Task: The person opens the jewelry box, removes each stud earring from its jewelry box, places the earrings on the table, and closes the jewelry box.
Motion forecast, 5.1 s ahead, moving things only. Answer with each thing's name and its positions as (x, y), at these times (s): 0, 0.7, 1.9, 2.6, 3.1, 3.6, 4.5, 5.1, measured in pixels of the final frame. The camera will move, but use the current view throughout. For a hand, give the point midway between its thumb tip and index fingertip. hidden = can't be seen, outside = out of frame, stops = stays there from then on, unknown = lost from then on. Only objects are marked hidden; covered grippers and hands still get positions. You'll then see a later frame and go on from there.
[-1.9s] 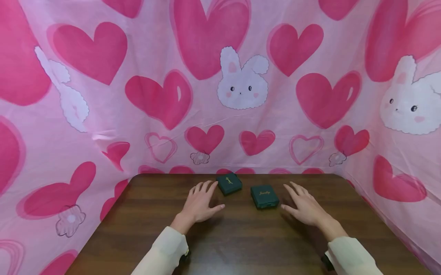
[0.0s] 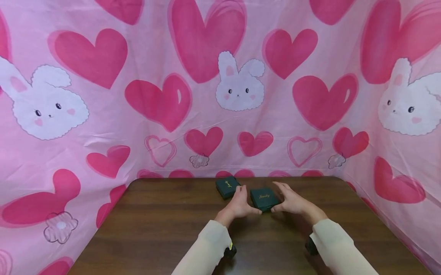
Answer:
green jewelry box lid with gold lettering: (263, 198) (264, 197) (264, 200) (263, 201) (261, 202) (258, 204) (251, 212) (245, 214)
green jewelry box base with black insert: (265, 209) (264, 209) (264, 212) (263, 213) (261, 214) (258, 217) (249, 226) (244, 228)
left hand: (254, 199) (258, 200) (257, 205) (255, 206) (253, 207) (250, 209) (241, 217) (236, 218)
right hand: (273, 198) (269, 198) (268, 205) (266, 205) (265, 207) (262, 210) (254, 219) (249, 220)

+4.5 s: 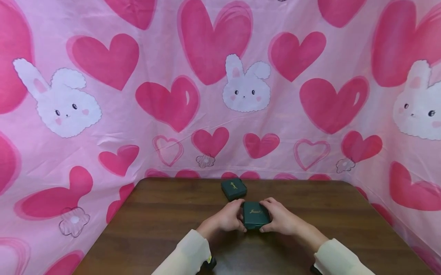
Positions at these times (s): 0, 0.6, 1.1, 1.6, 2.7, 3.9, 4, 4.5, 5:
green jewelry box lid with gold lettering: (256, 212) (250, 214) (247, 216) (247, 217) (244, 219) (246, 223) stops
green jewelry box base with black insert: (254, 226) (249, 227) (245, 230) (245, 232) (241, 231) stops
left hand: (246, 217) (241, 217) (238, 221) (238, 222) (240, 225) stops
right hand: (259, 219) (254, 220) (250, 222) (247, 222) (240, 225) stops

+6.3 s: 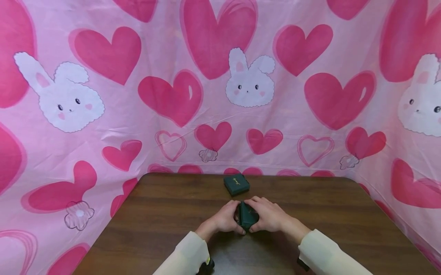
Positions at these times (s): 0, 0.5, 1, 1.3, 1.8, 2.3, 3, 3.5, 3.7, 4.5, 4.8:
green jewelry box lid with gold lettering: (249, 215) (252, 214) (254, 214) (255, 213) (259, 213) (263, 214) (267, 209) (270, 207) (272, 207) (280, 204) (282, 204)
green jewelry box base with black insert: (243, 226) (244, 223) (245, 221) (246, 221) (248, 220) stops
right hand: (247, 219) (249, 219) (252, 218) (254, 218) (258, 217) (262, 218) (266, 215) (269, 212) (271, 211) (279, 208) (282, 208)

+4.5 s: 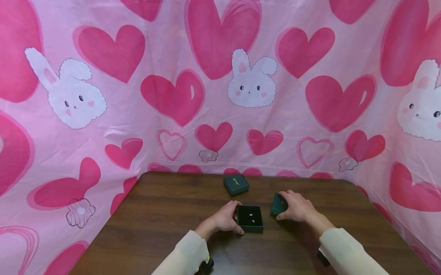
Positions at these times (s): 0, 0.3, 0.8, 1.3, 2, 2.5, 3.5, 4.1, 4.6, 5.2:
green jewelry box lid with gold lettering: (279, 205) (281, 205) (284, 205) (287, 206) (287, 207) (286, 206) (287, 208) (289, 205) stops
right hand: (279, 208) (282, 209) (285, 208) (287, 208) (288, 208) (288, 208) (287, 211) (279, 208) (265, 209) (257, 213)

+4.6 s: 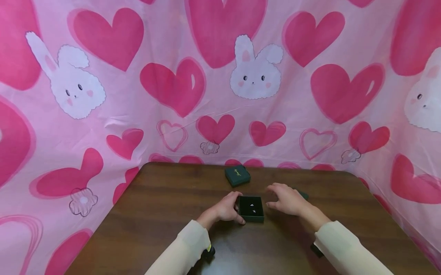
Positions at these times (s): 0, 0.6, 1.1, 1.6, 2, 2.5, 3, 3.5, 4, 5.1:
right hand: (267, 201) (258, 205) (255, 208) (255, 213) (255, 215) (255, 215) (255, 216) (254, 216) (254, 215) (257, 213)

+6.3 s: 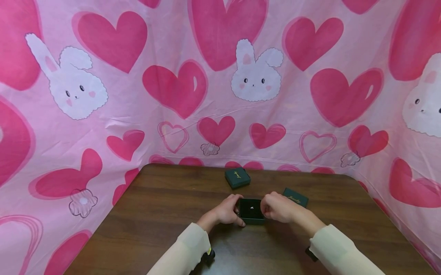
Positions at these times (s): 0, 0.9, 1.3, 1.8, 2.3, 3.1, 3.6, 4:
small stud earring: (265, 218) (265, 222) (264, 224) (258, 229) (252, 237) stops
right hand: (264, 218) (265, 222) (264, 224) (260, 231) (256, 242) (252, 246) (253, 244) (254, 236)

